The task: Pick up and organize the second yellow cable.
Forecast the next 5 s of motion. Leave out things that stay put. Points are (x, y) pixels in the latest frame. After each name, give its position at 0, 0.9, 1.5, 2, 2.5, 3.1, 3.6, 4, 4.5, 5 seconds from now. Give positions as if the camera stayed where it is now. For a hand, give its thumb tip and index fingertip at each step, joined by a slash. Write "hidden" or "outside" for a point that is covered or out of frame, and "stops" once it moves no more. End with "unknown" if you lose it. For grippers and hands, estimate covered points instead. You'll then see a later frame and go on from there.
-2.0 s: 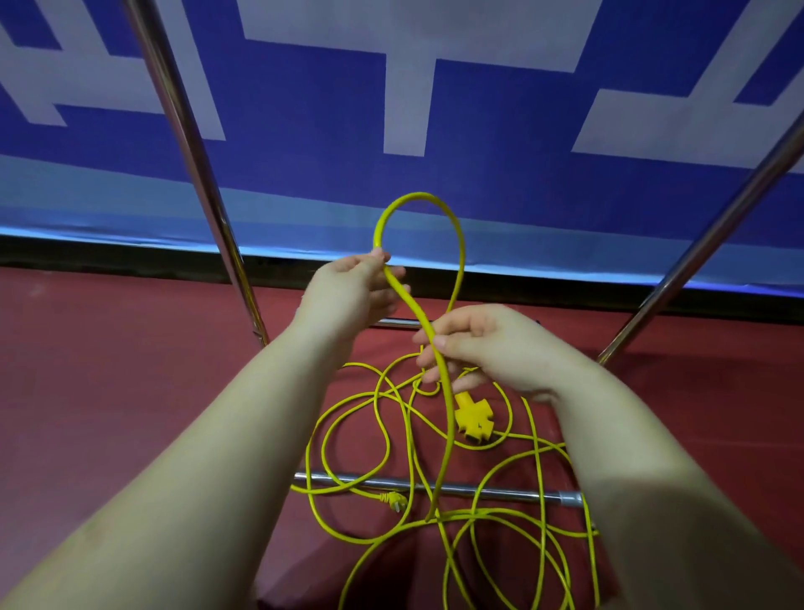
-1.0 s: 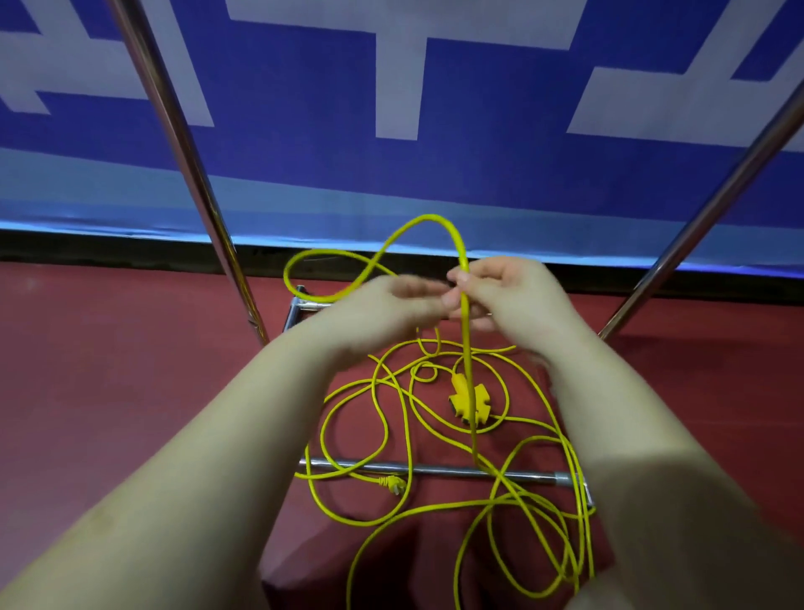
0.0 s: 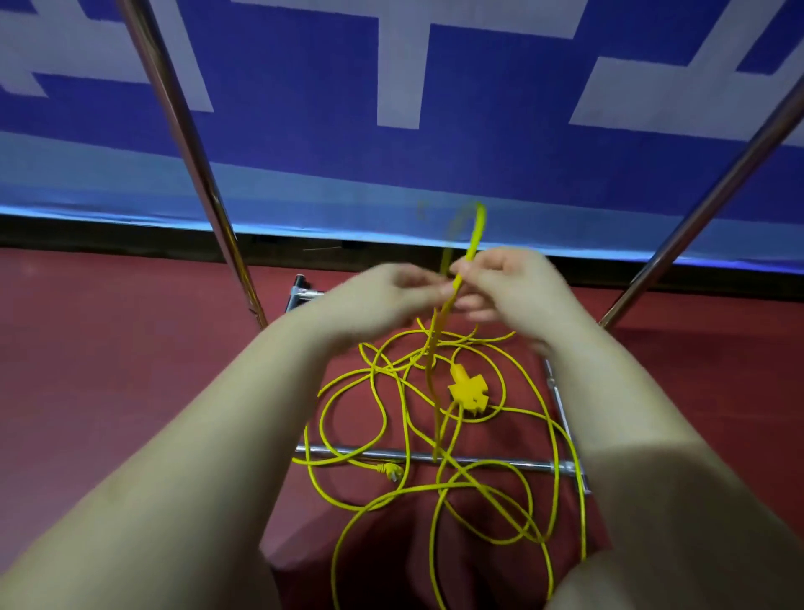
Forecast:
yellow extension cable with multi-socket head: (433, 377) (407, 372) (403, 376) (436, 373) (435, 376) (426, 378) (397, 372) (409, 364) (411, 362) (438, 367)
left hand: (455, 286)/(458, 295) (461, 312)/(460, 331) (393, 215)/(419, 232) (433, 275)/(441, 280) (441, 269)/(445, 275) (400, 223)/(407, 227) (427, 293)/(436, 303) (413, 237)/(422, 239) (431, 246)/(439, 250) (405, 241)/(415, 237)
right hand: (454, 262)/(453, 273) (496, 218)/(494, 220) (397, 329)/(405, 337) (463, 245)/(455, 243) (439, 268)/(440, 282) (406, 347)/(423, 356) (492, 225)/(477, 223) (424, 319)/(429, 326) (438, 265)/(433, 273) (424, 326)/(420, 307)

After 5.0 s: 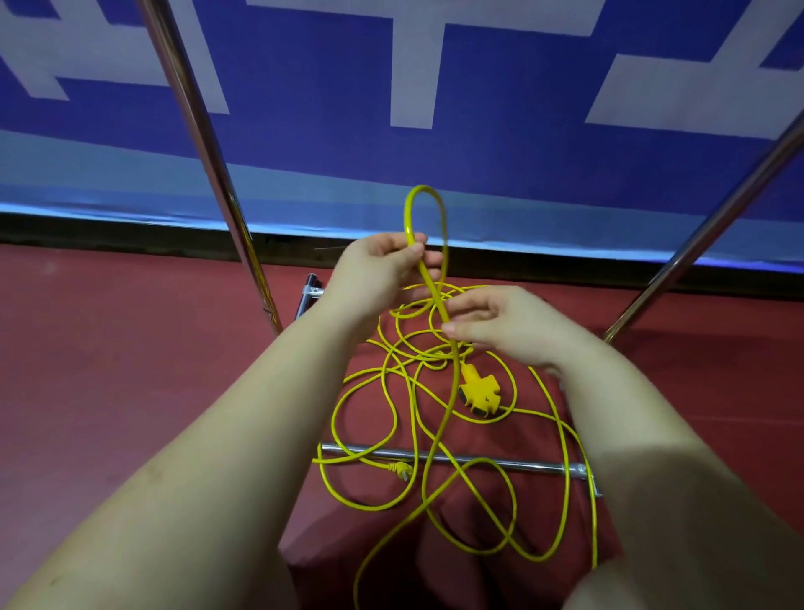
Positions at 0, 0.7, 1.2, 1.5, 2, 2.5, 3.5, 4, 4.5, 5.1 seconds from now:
yellow extension cable with multi-socket head: (452, 371) (429, 372) (422, 369) (418, 367) (439, 371) (418, 369) (450, 373) (484, 369) (457, 376) (491, 373)
left hand: (420, 245)/(431, 241) (448, 280)/(459, 282) (473, 310)/(485, 312) (450, 280)/(463, 285) (430, 231)/(449, 237) (439, 274)/(449, 291) (465, 304)/(475, 304) (443, 253)/(453, 248) (469, 320)/(472, 308) (472, 296)/(481, 297)
right hand: (439, 330)/(434, 311) (464, 284)/(463, 262) (494, 247)/(486, 247) (489, 263)/(485, 243) (446, 280)/(441, 284) (492, 250)/(487, 238) (515, 233)/(509, 218) (459, 289)/(454, 276) (500, 247)/(498, 230) (478, 271)/(473, 269)

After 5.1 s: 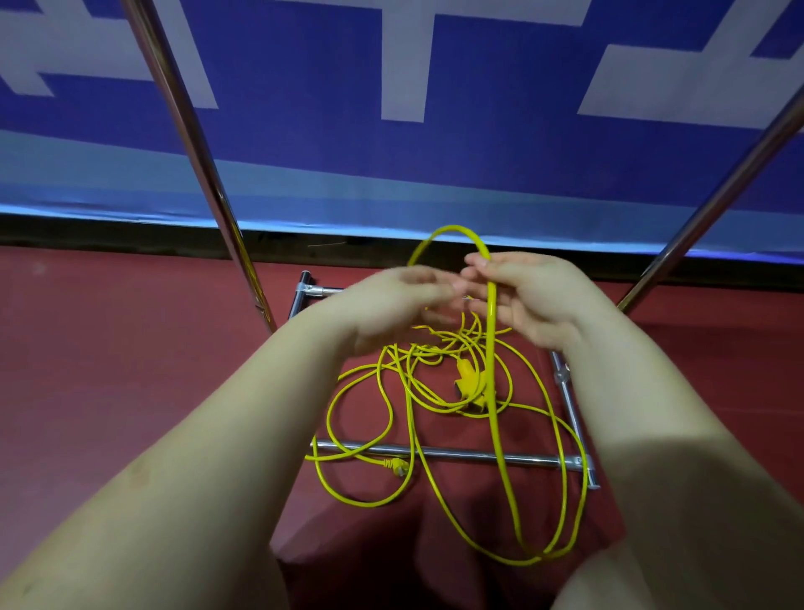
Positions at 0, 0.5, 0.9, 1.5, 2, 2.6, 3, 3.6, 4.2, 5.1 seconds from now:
yellow extension cable with multi-socket head: (484, 365) (470, 368) (467, 364) (458, 370) (452, 366) (454, 363) (451, 355) (444, 358) (445, 356) (434, 359)
left hand: (463, 287)/(472, 288) (474, 306)/(479, 291) (393, 227)/(393, 220) (466, 313)/(485, 311) (411, 232)/(422, 235) (457, 278)/(464, 282) (420, 222)/(432, 231) (447, 266)/(459, 277) (418, 231)/(429, 241) (396, 230)/(412, 235)
right hand: (469, 262)/(464, 260) (487, 239)/(478, 231) (447, 326)/(430, 321) (500, 230)/(501, 234) (434, 352)/(433, 339) (482, 240)/(474, 231) (433, 315)/(435, 303) (458, 279)/(457, 269) (441, 298)/(433, 294) (416, 352)/(411, 338)

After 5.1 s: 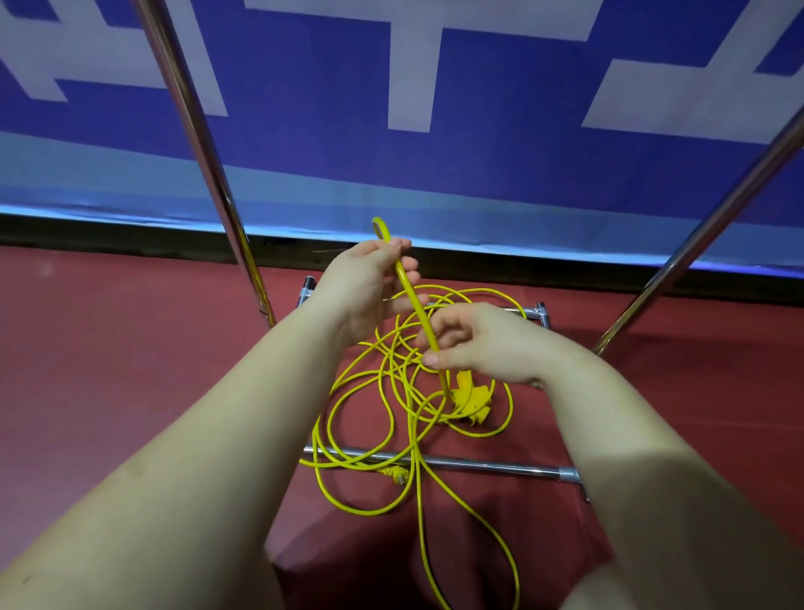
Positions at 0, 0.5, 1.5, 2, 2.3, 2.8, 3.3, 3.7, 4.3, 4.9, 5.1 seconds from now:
yellow extension cable with multi-socket head: (437, 367) (434, 369) (425, 372) (452, 375) (425, 376) (440, 375) (435, 377) (438, 378) (433, 376) (436, 369) (437, 361)
left hand: (401, 239)/(417, 244) (453, 307)/(466, 317) (443, 287)/(454, 283) (450, 294)/(462, 294) (457, 345)/(471, 341) (422, 259)/(429, 253) (460, 340)/(472, 317) (434, 281)/(432, 267) (457, 332)/(464, 321) (433, 251)/(437, 258) (447, 269)/(455, 278)
right hand: (419, 360)/(414, 346) (507, 240)/(506, 239) (459, 272)/(455, 269) (450, 299)/(444, 293) (498, 254)/(500, 246) (422, 352)/(413, 340) (501, 263)/(502, 258) (434, 335)/(432, 323) (499, 239)/(498, 233) (435, 318)/(443, 322) (453, 282)/(453, 285)

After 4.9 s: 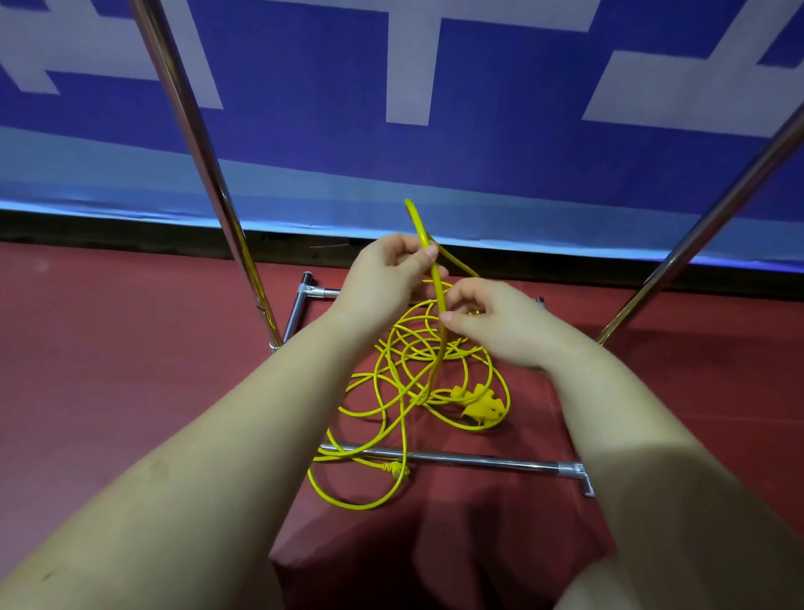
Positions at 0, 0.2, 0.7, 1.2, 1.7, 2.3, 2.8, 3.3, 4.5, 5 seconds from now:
yellow extension cable with multi-socket head: (435, 365) (436, 357) (439, 362) (446, 363) (418, 364) (443, 356) (433, 359) (425, 353) (416, 339) (411, 345)
left hand: (432, 246)/(436, 253) (445, 264)/(453, 273) (436, 255)/(436, 272) (470, 325)/(473, 323) (445, 285)/(452, 285) (448, 274)/(446, 257) (462, 297)/(444, 304) (408, 216)/(409, 255) (361, 196)/(385, 207) (400, 234)/(423, 244)
right hand: (433, 314)/(441, 318) (452, 277)/(452, 280) (433, 311)/(435, 310) (467, 257)/(462, 254) (439, 297)/(437, 280) (443, 287)/(440, 289) (466, 245)/(455, 236) (449, 263)/(451, 263) (430, 294)/(448, 253) (449, 293)/(450, 246)

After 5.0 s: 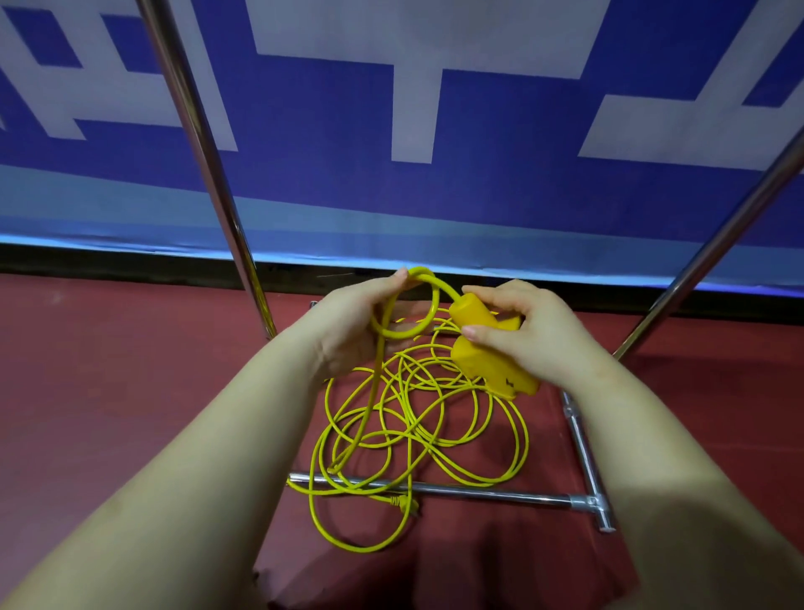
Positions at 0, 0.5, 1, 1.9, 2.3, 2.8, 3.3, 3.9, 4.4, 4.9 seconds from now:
left hand: (409, 272)/(431, 281) (444, 290)/(456, 280) (443, 292)/(446, 334) (413, 299)/(430, 256) (382, 277)/(395, 247) (393, 281)/(396, 238) (363, 231)/(411, 229) (400, 246)/(457, 288) (420, 263)/(461, 264) (424, 265)/(442, 286)
right hand: (457, 328)/(457, 282) (451, 315)/(478, 253) (475, 292)/(485, 265) (471, 293)/(482, 283) (443, 319)/(434, 327) (496, 274)/(502, 277) (477, 278)/(488, 273) (488, 267)/(494, 264) (479, 283)/(477, 278) (477, 306)/(481, 263)

